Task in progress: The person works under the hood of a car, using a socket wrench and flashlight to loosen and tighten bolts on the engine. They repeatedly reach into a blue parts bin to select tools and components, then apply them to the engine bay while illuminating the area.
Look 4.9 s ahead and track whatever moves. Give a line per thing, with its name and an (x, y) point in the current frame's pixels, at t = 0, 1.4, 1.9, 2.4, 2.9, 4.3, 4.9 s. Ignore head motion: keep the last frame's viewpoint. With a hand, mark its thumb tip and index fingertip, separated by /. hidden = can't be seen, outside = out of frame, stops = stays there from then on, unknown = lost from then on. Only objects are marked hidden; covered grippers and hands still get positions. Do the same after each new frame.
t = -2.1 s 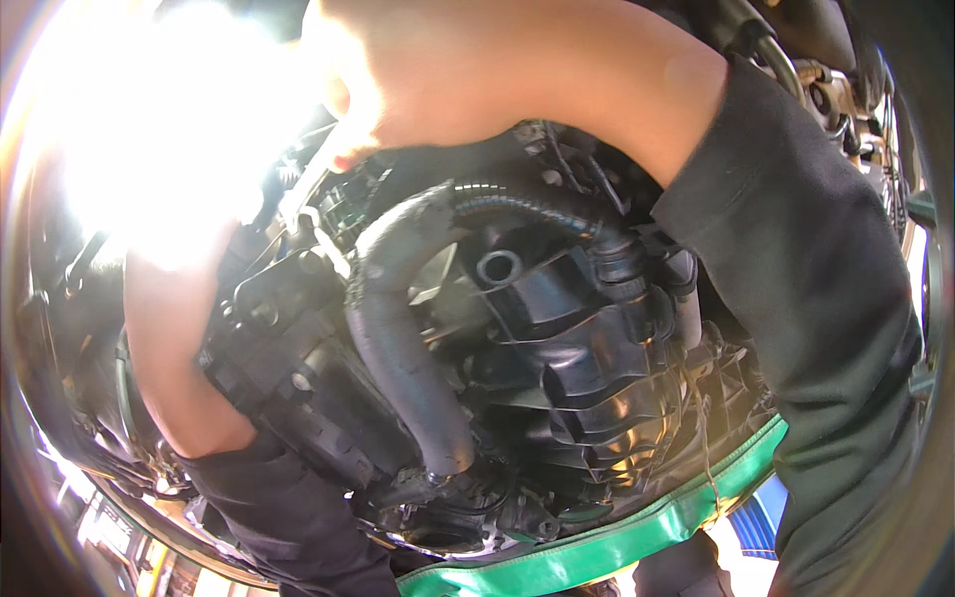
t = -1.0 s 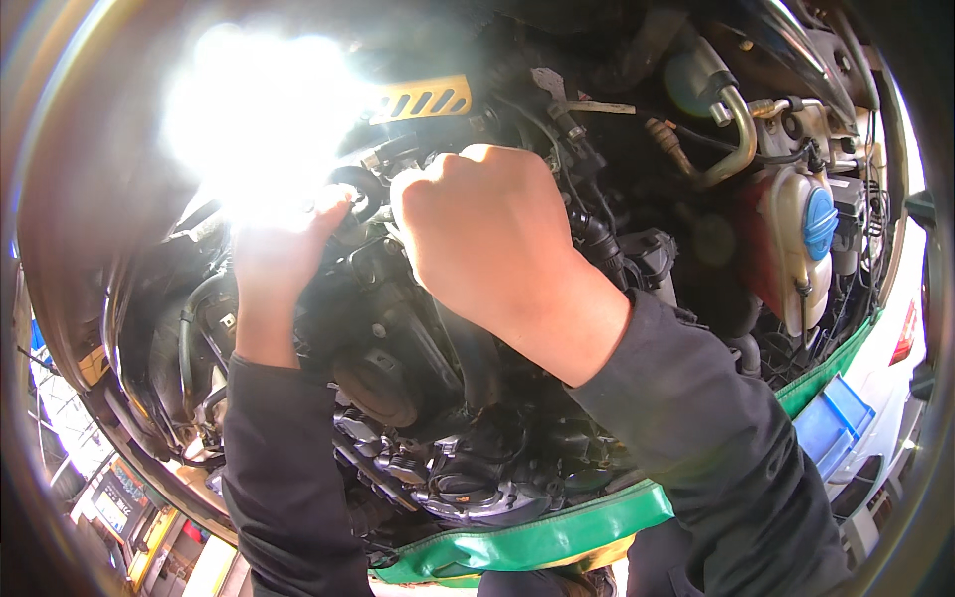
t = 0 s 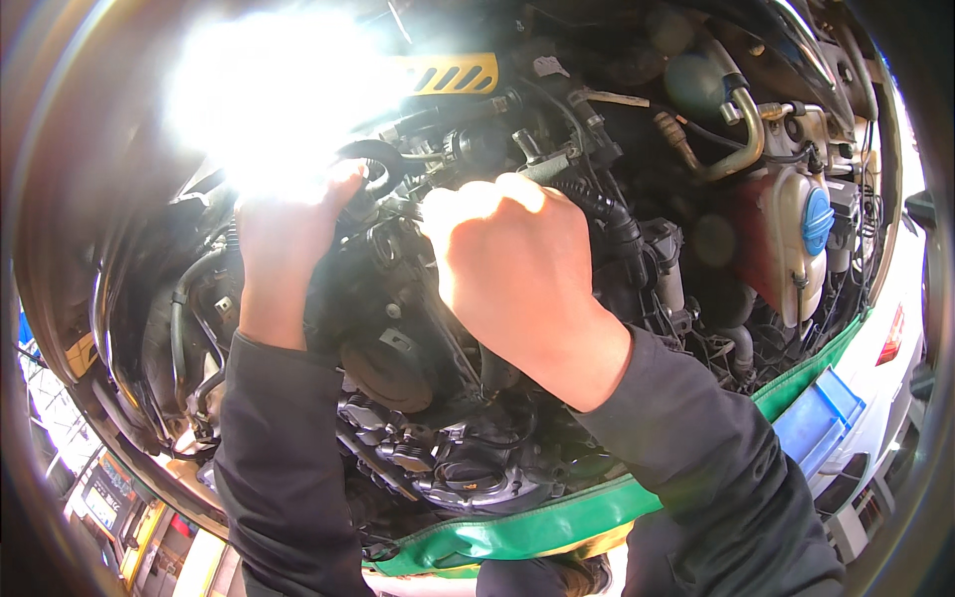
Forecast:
silver open-end wrench: (418, 227) (398, 139) (404, 139) (398, 154) (465, 165) (395, 175) (423, 146)
left hand: (344, 177)/(340, 175) (327, 181)/(311, 171) (328, 186)/(307, 168) (336, 177)/(324, 161) (322, 175)/(294, 171) (404, 323)/(350, 251) (406, 317)/(357, 245)
right hand: (443, 251)/(446, 245) (439, 104)/(428, 94) (443, 114)/(436, 102) (452, 192)/(439, 164) (486, 141)/(493, 133) (432, 178)/(428, 158) (454, 113)/(451, 134)

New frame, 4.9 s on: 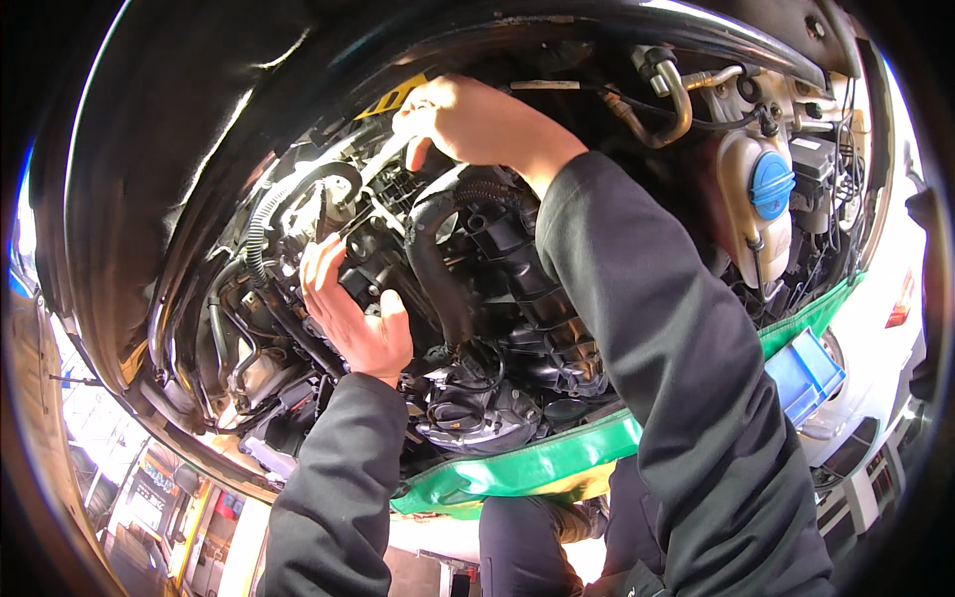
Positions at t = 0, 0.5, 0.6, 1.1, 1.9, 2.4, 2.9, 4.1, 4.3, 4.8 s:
silver open-end wrench: (382, 158) (401, 160) (384, 156) (373, 150) (364, 213) (377, 143) (386, 128) (401, 171) (384, 181) (389, 119)
right hand: (401, 129)/(405, 142) (416, 140)/(410, 133) (397, 151)/(405, 137) (368, 101)/(363, 101) (386, 222)/(389, 212) (390, 101)/(396, 109) (378, 95)/(381, 118) (429, 171)/(423, 166) (409, 183)/(402, 176) (412, 100)/(406, 100)

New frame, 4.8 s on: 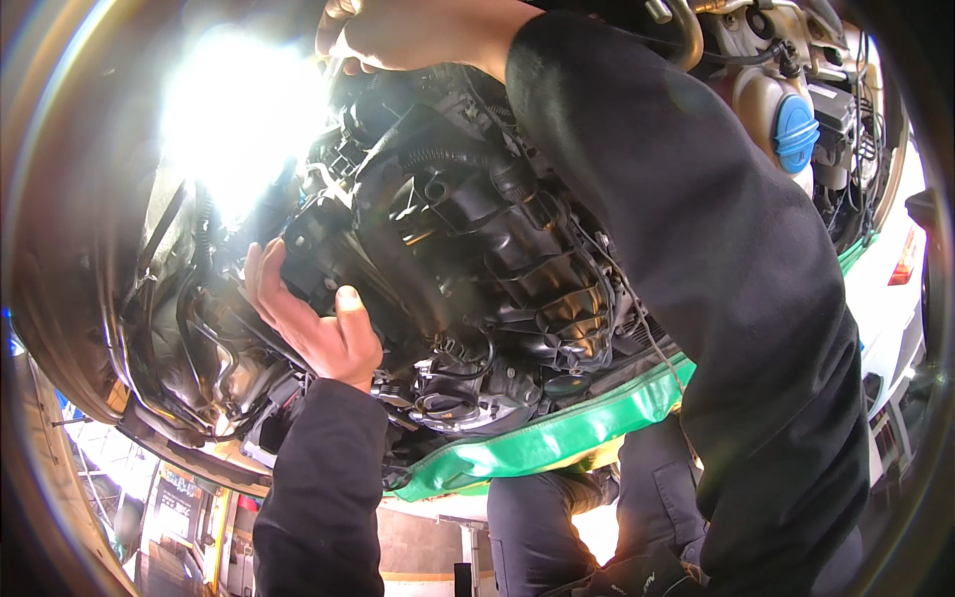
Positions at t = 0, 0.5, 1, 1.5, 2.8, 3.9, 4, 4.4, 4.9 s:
silver open-end wrench: (325, 82) (310, 178) (482, 154) (514, 138) stops
left hand: (343, 284)/(276, 244) (347, 285)/(277, 246) (345, 288)/(282, 246) (325, 246)/(289, 212) (286, 167)/(286, 160) (319, 176)/(318, 175) (320, 173)/(319, 173) (323, 168)/(322, 168) (314, 175)/(313, 176)
right hand: (349, 56)/(344, 58) (339, 247)/(350, 237) (591, 231)/(589, 197) (572, 248)/(568, 207) (560, 245)/(559, 209) (570, 239)/(562, 214) (571, 240)/(562, 214) (571, 239)/(562, 214) (561, 243)/(559, 214)

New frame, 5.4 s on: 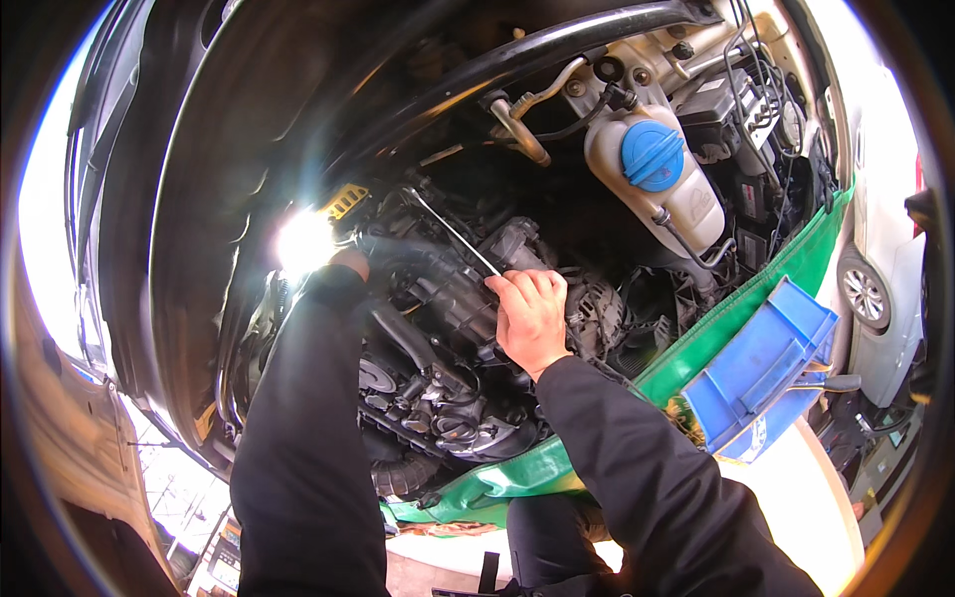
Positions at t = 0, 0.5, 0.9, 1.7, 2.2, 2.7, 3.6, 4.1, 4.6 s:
left hand: (361, 273)/(361, 272) (362, 269)/(361, 268) (359, 272)/(357, 273) (356, 262)/(355, 262) (356, 274)/(354, 272) (359, 265)/(356, 263) (333, 231)/(326, 228) (324, 229)/(319, 228) (355, 269)/(356, 266)

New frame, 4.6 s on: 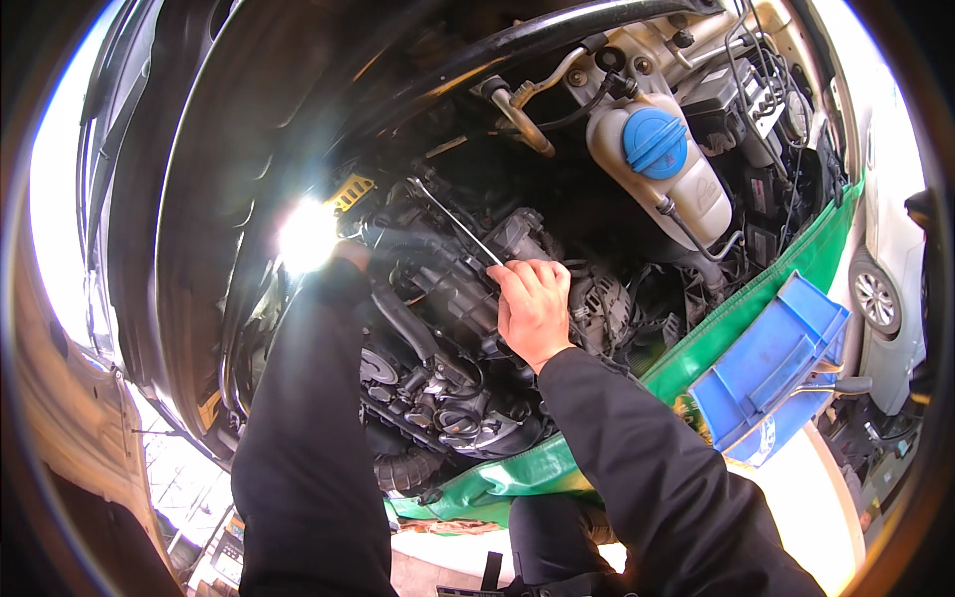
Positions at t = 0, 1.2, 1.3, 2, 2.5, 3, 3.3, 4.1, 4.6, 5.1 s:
silver open-end wrench: (458, 222) (462, 221) (463, 219) (800, 457) (797, 350) hidden hidden hidden hidden hidden
black-handled socket ratchet with extension: (825, 388) (825, 388) (825, 388) (825, 388) (825, 388) (791, 417) (802, 439) (781, 448) (792, 361) (800, 362)
left hand: (363, 262)/(364, 260) (379, 361)/(348, 338) (375, 343)/(333, 328) (370, 345)/(334, 325) (452, 443)/(439, 421) (509, 487)/(507, 467) (516, 479)/(517, 460) (519, 469)/(523, 450) (460, 440)/(456, 419) (373, 362)/(341, 353)
right hand: (509, 289)/(494, 270) (512, 284)/(497, 265) (512, 286)/(499, 268) (810, 508)/(812, 492) (801, 399)/(800, 381) (783, 422)/(793, 399) (802, 442)/(815, 431) (773, 451)/(785, 443) (767, 371)/(781, 366) (782, 367)/(787, 375)

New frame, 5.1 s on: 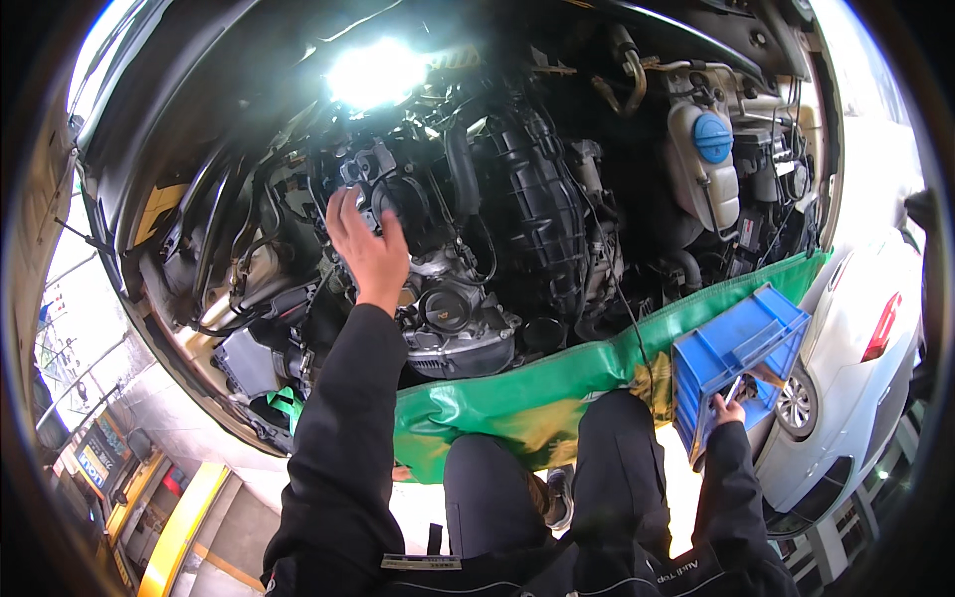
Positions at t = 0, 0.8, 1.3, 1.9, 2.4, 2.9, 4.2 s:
black-handled socket ratchet with extension: (736, 391) (749, 407) (605, 154) (442, 96) (447, 100) (433, 104) (435, 100)
left hand: (386, 213)/(363, 185) (420, 184)/(425, 160) (425, 186)/(428, 158) stops
right hand: (715, 396)/(717, 405) (760, 427)/(770, 428) (668, 159)/(693, 173) (477, 75)/(486, 83) (473, 86)/(488, 91) (445, 87)/(474, 99) (440, 94)/(472, 110)

